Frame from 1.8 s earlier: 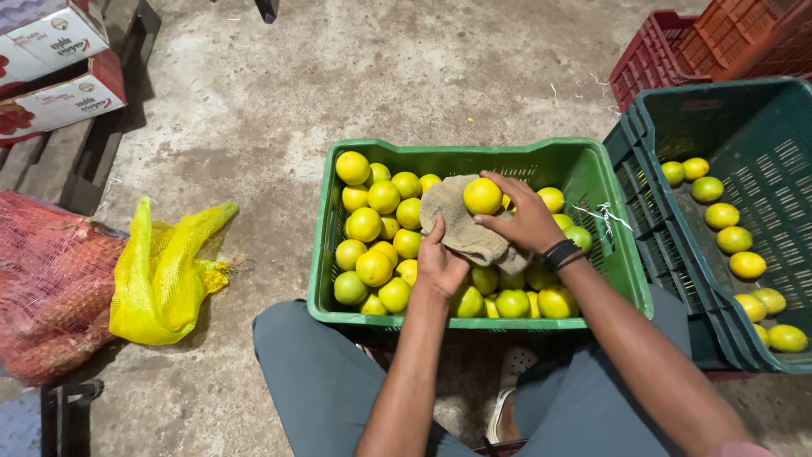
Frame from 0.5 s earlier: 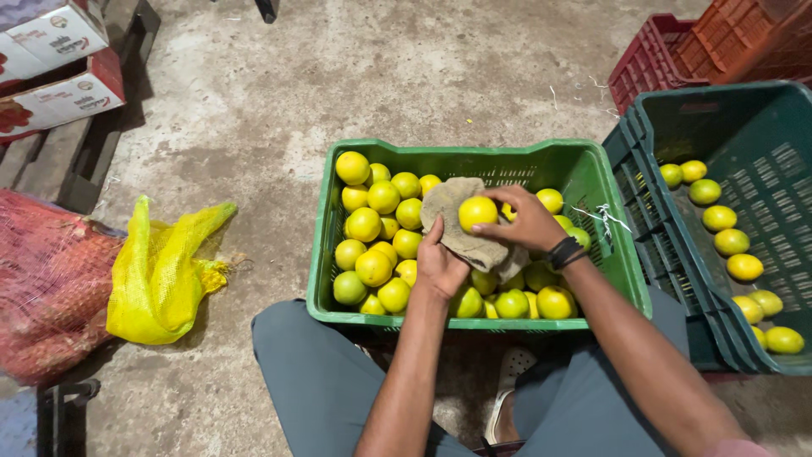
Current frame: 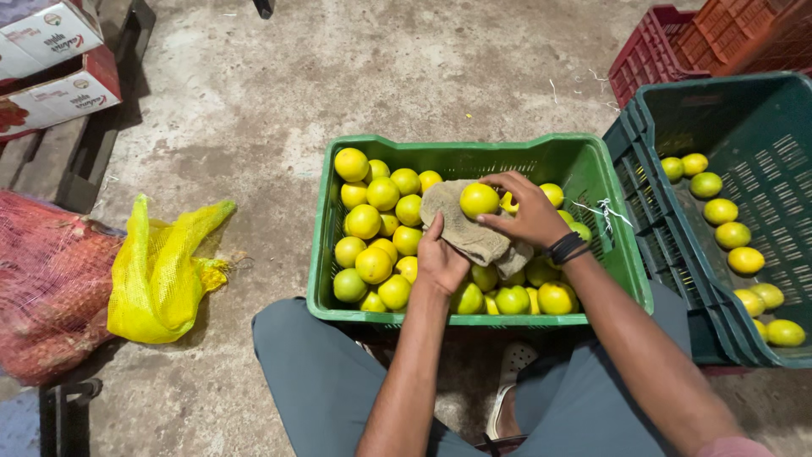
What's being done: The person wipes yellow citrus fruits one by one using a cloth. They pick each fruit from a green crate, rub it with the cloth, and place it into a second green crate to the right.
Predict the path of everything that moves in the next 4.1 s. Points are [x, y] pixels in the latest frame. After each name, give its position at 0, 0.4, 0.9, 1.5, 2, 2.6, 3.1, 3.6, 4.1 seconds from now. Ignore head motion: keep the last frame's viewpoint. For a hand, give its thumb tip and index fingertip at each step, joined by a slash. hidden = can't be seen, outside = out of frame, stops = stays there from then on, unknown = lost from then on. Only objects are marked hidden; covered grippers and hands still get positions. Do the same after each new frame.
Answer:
yellow citrus fruit: [480, 201] [483, 209] [476, 218] [472, 219] [472, 220] [482, 203] [491, 191] [485, 205] [480, 207]
right hand: [483, 222]/[488, 185] [489, 203]/[490, 183] [479, 237]/[476, 201] [476, 239]/[475, 198] [477, 243]/[471, 200] [479, 226]/[481, 180] [484, 213]/[493, 167] [480, 220]/[484, 185] [479, 232]/[481, 187]

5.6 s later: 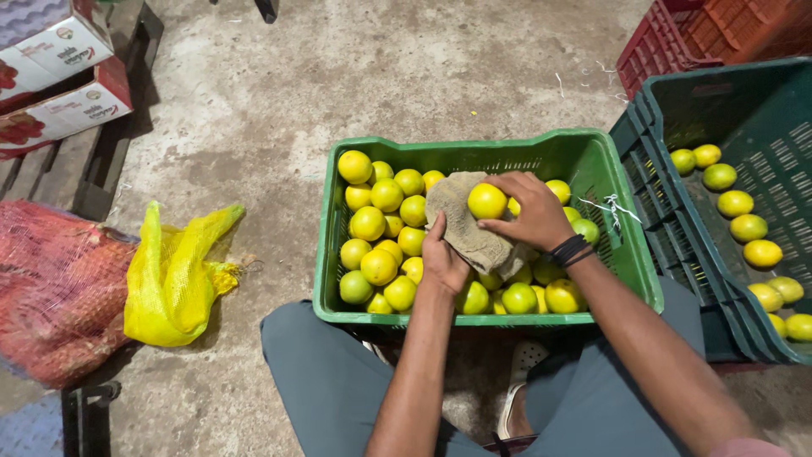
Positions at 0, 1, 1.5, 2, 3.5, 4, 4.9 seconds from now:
beige burlap cloth: [468, 225] [468, 228] [475, 232] [471, 228] [472, 216] [459, 211] [458, 216]
yellow citrus fruit: [487, 201] [474, 221] [486, 204] [478, 221] [517, 176] [705, 203] [705, 203]
yellow citrus fruit: hidden hidden hidden hidden hidden [527, 209] [472, 208]
left hand: [440, 211]/[466, 198] [440, 212]/[467, 200] [442, 213]/[469, 201] [440, 213]/[469, 203] [433, 213]/[461, 198] [419, 213]/[441, 195] [434, 212]/[454, 196]
right hand: [482, 226]/[489, 183] [478, 237]/[468, 199] [480, 214]/[479, 182] [481, 235]/[472, 199] [512, 204]/[518, 158] [534, 197]/[541, 179] [474, 230]/[481, 188]

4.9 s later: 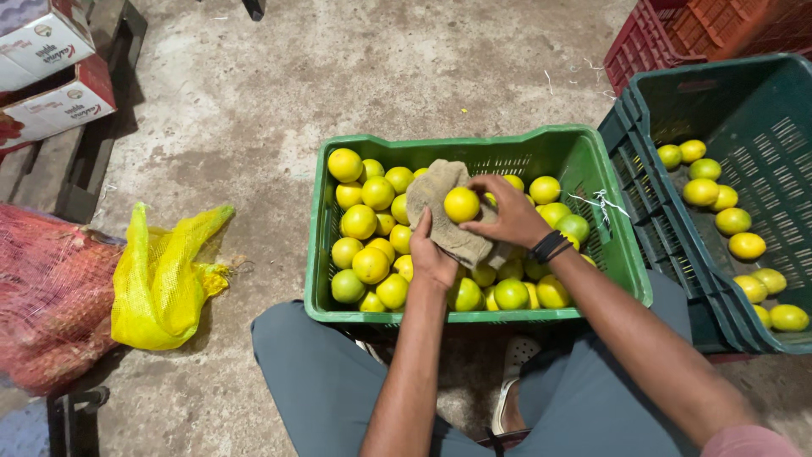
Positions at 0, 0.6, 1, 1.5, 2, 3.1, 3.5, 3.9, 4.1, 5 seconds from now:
right hand: [465, 227]/[471, 184] [466, 228]/[465, 189] [468, 213]/[475, 176] [470, 216]/[469, 183] [469, 209]/[471, 179] [471, 210]/[472, 174] [468, 211]/[466, 186] [465, 227]/[467, 196] stops

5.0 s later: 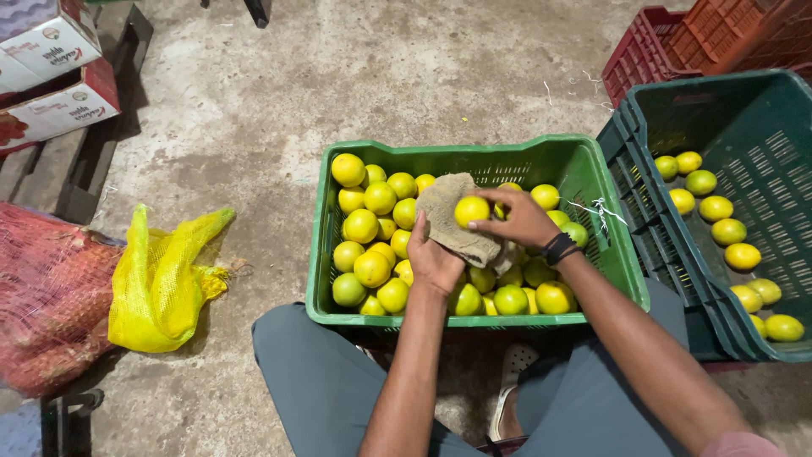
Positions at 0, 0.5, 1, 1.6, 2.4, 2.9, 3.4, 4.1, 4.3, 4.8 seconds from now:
yellow citrus fruit: [472, 212] [472, 211] [473, 213] [474, 206] [467, 230] [468, 228] [472, 222] [472, 212] [480, 205] [481, 204]
left hand: [420, 212]/[448, 193] [422, 210]/[449, 192] [423, 211]/[450, 193] [432, 214]/[461, 201] [430, 216]/[460, 205] [430, 216]/[459, 203] stops
right hand: [472, 229]/[470, 195] [476, 220]/[473, 193] [470, 226]/[469, 199] [479, 225]/[481, 189] [470, 230]/[467, 218] [472, 231]/[467, 210] [472, 234]/[469, 204] [474, 220]/[479, 190] [477, 225]/[485, 191] [477, 225]/[485, 185]

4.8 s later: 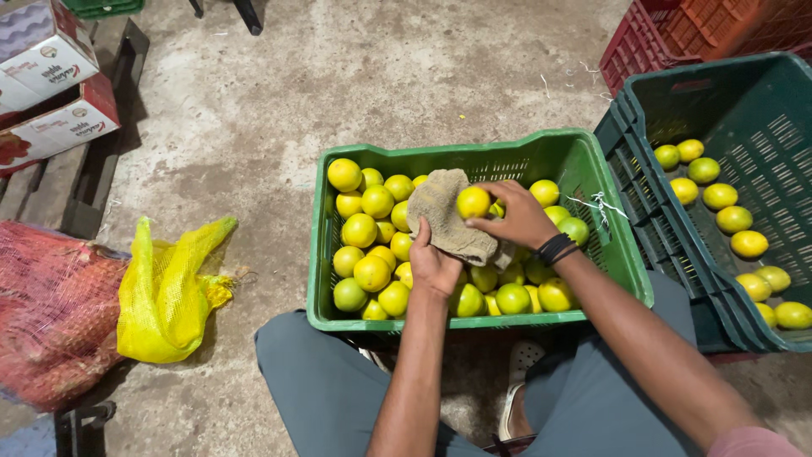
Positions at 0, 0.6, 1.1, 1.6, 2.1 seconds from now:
yellow citrus fruit: [473, 203] [472, 200] [477, 193] [477, 198] [521, 185]
right hand: [470, 224]/[477, 184] [470, 216]/[476, 185] [471, 214]/[480, 176] [470, 217]/[483, 183] [509, 200]/[523, 164]

